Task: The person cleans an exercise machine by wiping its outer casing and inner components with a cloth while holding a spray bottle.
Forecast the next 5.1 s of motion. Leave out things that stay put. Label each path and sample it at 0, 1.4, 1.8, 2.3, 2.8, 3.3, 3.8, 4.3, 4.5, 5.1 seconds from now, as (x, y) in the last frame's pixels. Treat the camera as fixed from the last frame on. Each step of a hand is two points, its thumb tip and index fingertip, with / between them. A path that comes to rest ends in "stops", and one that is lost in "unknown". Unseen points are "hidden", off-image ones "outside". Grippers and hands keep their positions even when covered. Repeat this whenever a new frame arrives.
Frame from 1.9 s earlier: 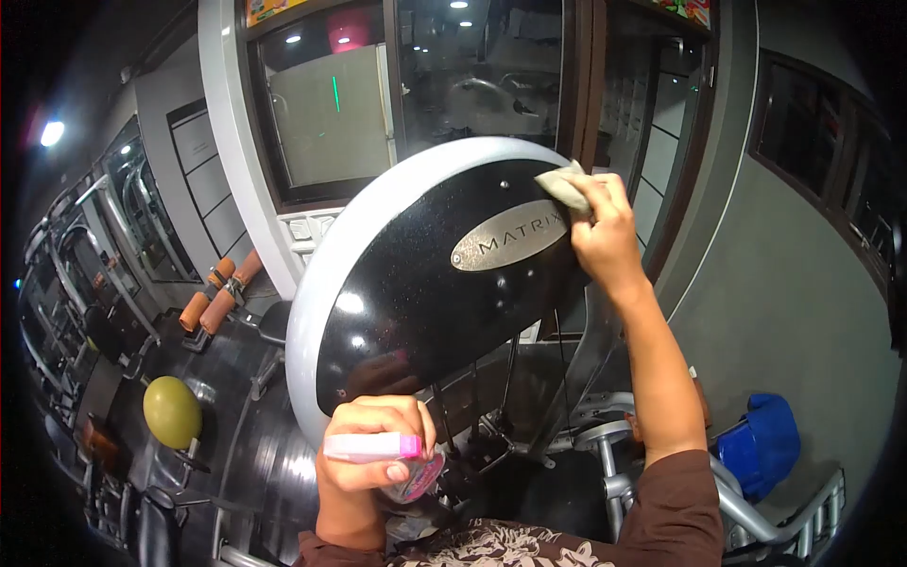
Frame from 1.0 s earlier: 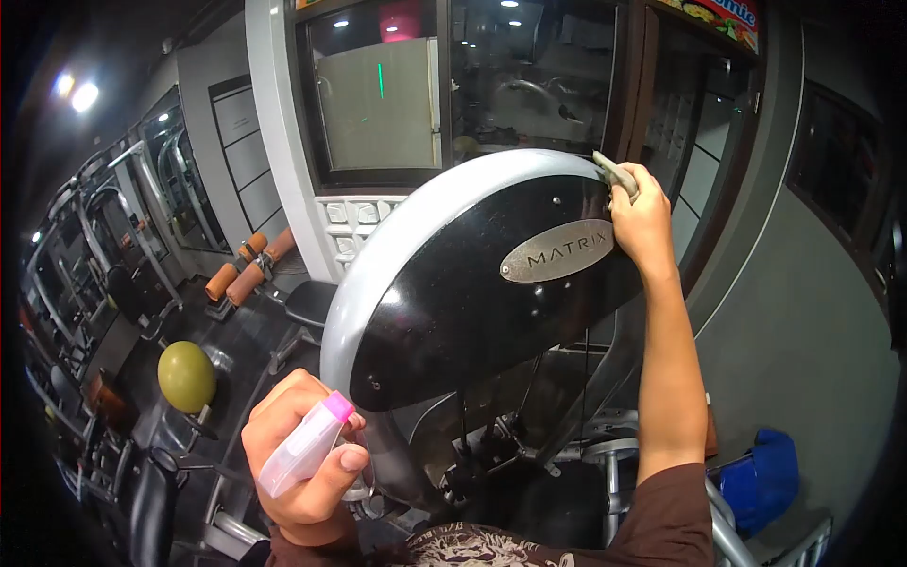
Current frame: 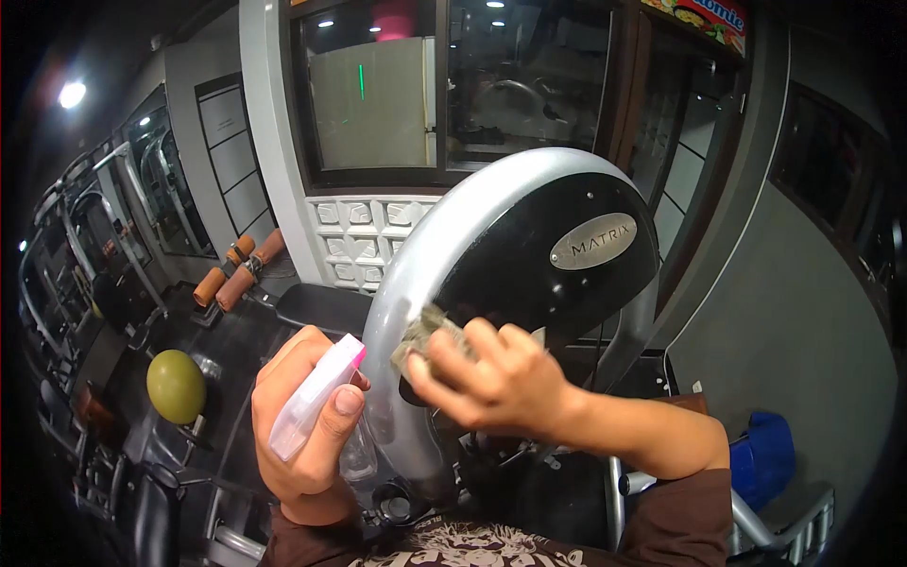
clear spray bottle with pink nozzle: (326, 408) (493, 296) (471, 243) (410, 276) (407, 304) (409, 380) (455, 390) (542, 485) (541, 498) (490, 454)
grey-green cleaning cloth: (429, 340) (640, 218) (657, 206) (628, 185) (580, 202) (662, 223) (663, 230) (619, 265) (660, 248) (610, 353)
left hand: (359, 388)/(353, 374) (599, 287)/(551, 246) (575, 203)/(520, 184) (496, 247)/(447, 209) (485, 304)/(429, 235) (503, 383)/(426, 336) (541, 397)/(460, 351) (604, 520)/(558, 450) (588, 504)/(562, 469) (517, 435)/(500, 437)
right hand: (444, 369)/(430, 355) (639, 229)/(641, 204) (651, 210)/(654, 199) (635, 197)/(628, 168) (601, 222)/(589, 187) (660, 225)/(663, 216) (663, 231)/(665, 225) (624, 290)/(628, 255) (657, 257)/(668, 236) (605, 351)/(609, 342)

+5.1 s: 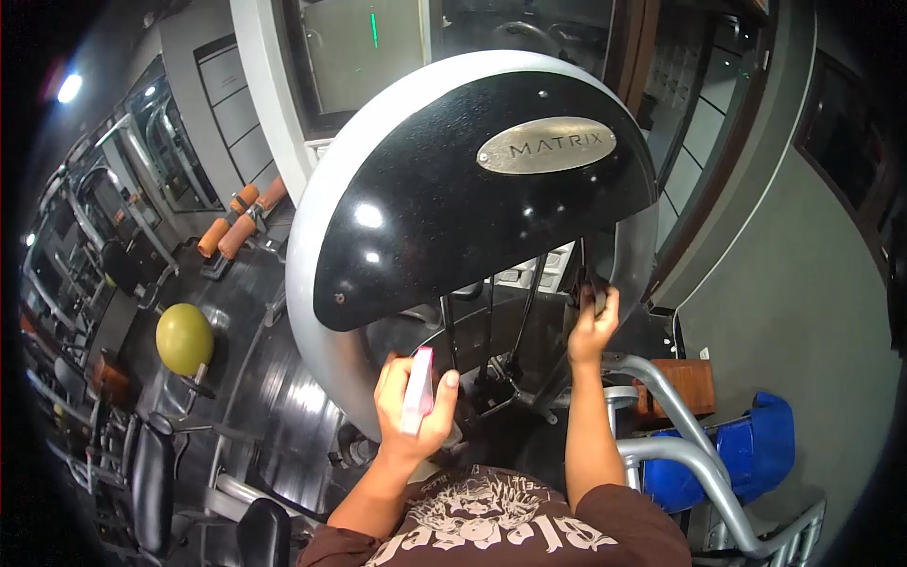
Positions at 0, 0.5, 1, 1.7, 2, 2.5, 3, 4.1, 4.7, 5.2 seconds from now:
clear spray bottle with pink nozzle: (418, 394) (413, 382) (354, 419) (341, 425) stops
grey-green cleaning cloth: (591, 295) (482, 298) (456, 331) (453, 357) (460, 307) (455, 336) hidden hidden (451, 314) (453, 316)
left hand: (451, 375)/(431, 375) (444, 365)/(427, 364) (376, 414)/(377, 401) (362, 431)/(363, 424) stops
right hand: (585, 292)/(590, 281) (467, 294)/(480, 267) (460, 342)/(443, 326) (449, 365)/(438, 359) (437, 286)/(442, 269) (449, 349)/(436, 336) (431, 270)/(437, 243) (430, 267)/(443, 249) (440, 316)/(451, 301) (431, 271)/(450, 247)

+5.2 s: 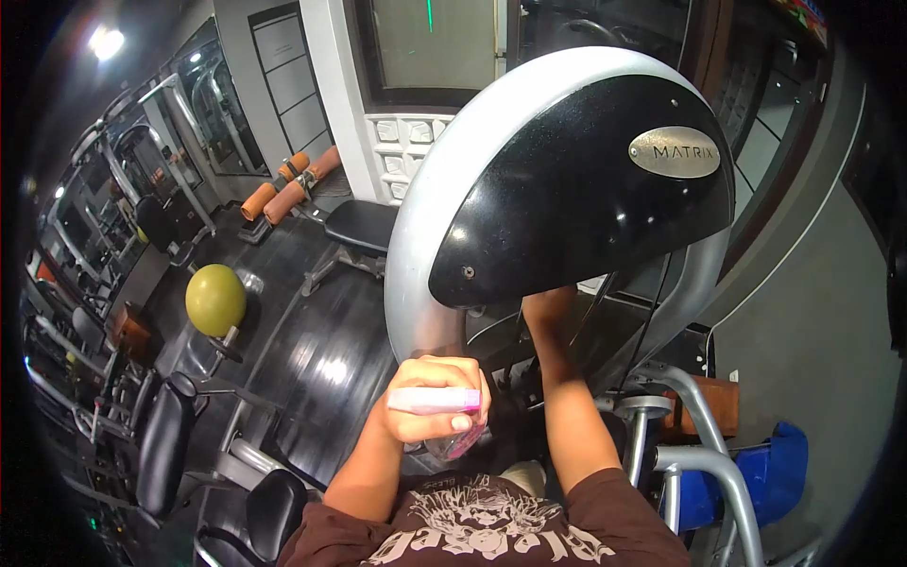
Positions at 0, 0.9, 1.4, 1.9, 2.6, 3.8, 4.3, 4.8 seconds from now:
grey-green cleaning cloth: (530, 307) (532, 309) (527, 318) (523, 327) (522, 330) hidden (513, 354) (521, 346)
right hand: (526, 258)/(548, 236) (515, 308)/(535, 300) (530, 229)/(549, 201) (509, 323)/(533, 315) (509, 326)/(525, 325) (529, 292)/(525, 266) (508, 367)/(498, 361) (537, 256)/(548, 233)

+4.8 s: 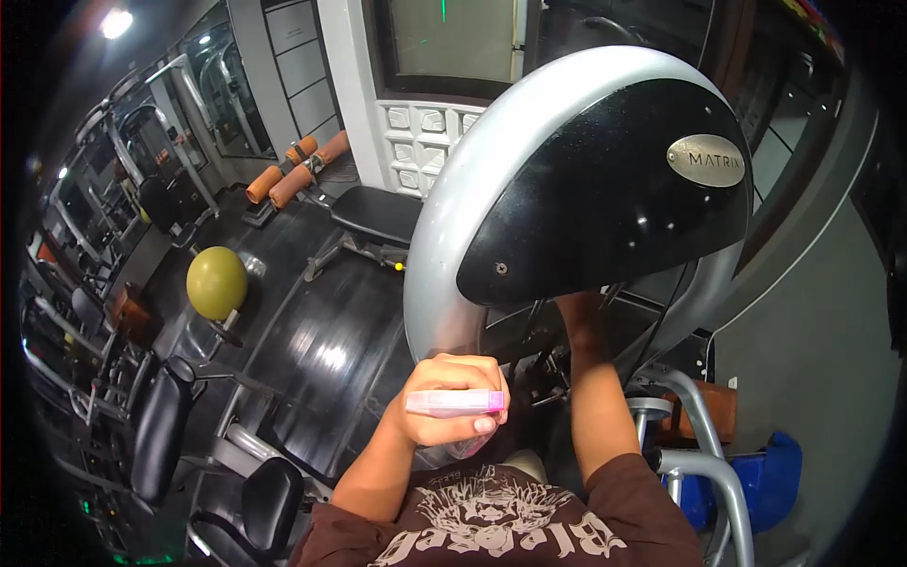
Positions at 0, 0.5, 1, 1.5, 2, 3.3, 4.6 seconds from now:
grey-green cleaning cloth: (530, 343) (538, 334) (545, 309) (544, 311) (543, 314) (549, 293) hidden
right hand: (556, 253)/(569, 230) (536, 329)/(539, 318) (544, 292)/(546, 283) (553, 270)/(563, 254) (526, 314)/(538, 300) (532, 285)/(551, 273) (564, 232)/(581, 205)

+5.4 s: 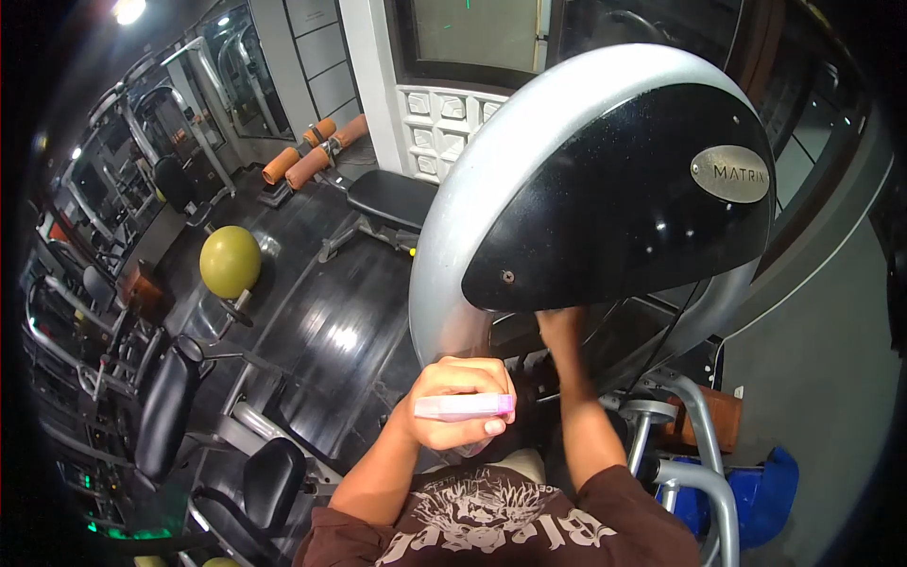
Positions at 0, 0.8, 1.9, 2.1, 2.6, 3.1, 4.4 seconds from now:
grey-green cleaning cloth: hidden (534, 334) (560, 306) (549, 312) hidden hidden (552, 294)
right hand: (532, 294)/(552, 277) (513, 329)/(530, 329) (542, 292)/(560, 277) (531, 310)/(547, 299) (544, 273)/(561, 254) (548, 271)/(567, 249) (532, 290)/(548, 289)

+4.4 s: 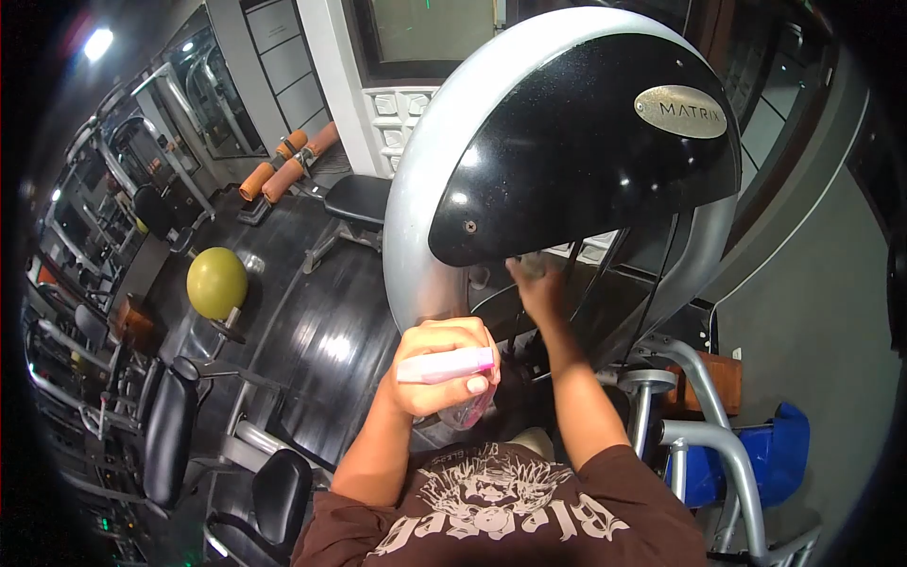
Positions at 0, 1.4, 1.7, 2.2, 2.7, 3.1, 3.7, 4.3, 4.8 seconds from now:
clear spray bottle with pink nozzle: (455, 378) (458, 376) (455, 381) (455, 380) (454, 382) (451, 382) (452, 406) (451, 409) (521, 368)
grey-green cleaning cloth: (530, 265) hidden (525, 296) (529, 279) (533, 260) (530, 263) (525, 281) (521, 296) (523, 308)
left hand: (486, 383)/(486, 374) (485, 383)/(485, 373) (481, 386)/(482, 377) (483, 385)/(479, 375) (483, 384)/(483, 377) (481, 385)/(480, 377) (488, 413)/(482, 404) (486, 410)/(480, 408) (557, 355)/(552, 344)
right hand: (509, 263)/(526, 261) (523, 214)/(543, 191) (505, 293)/(520, 289) (523, 213)/(546, 191) (509, 255)/(532, 249) (511, 265)/(527, 255) (528, 221)/(540, 193) (503, 298)/(519, 289) (508, 309)/(525, 304)

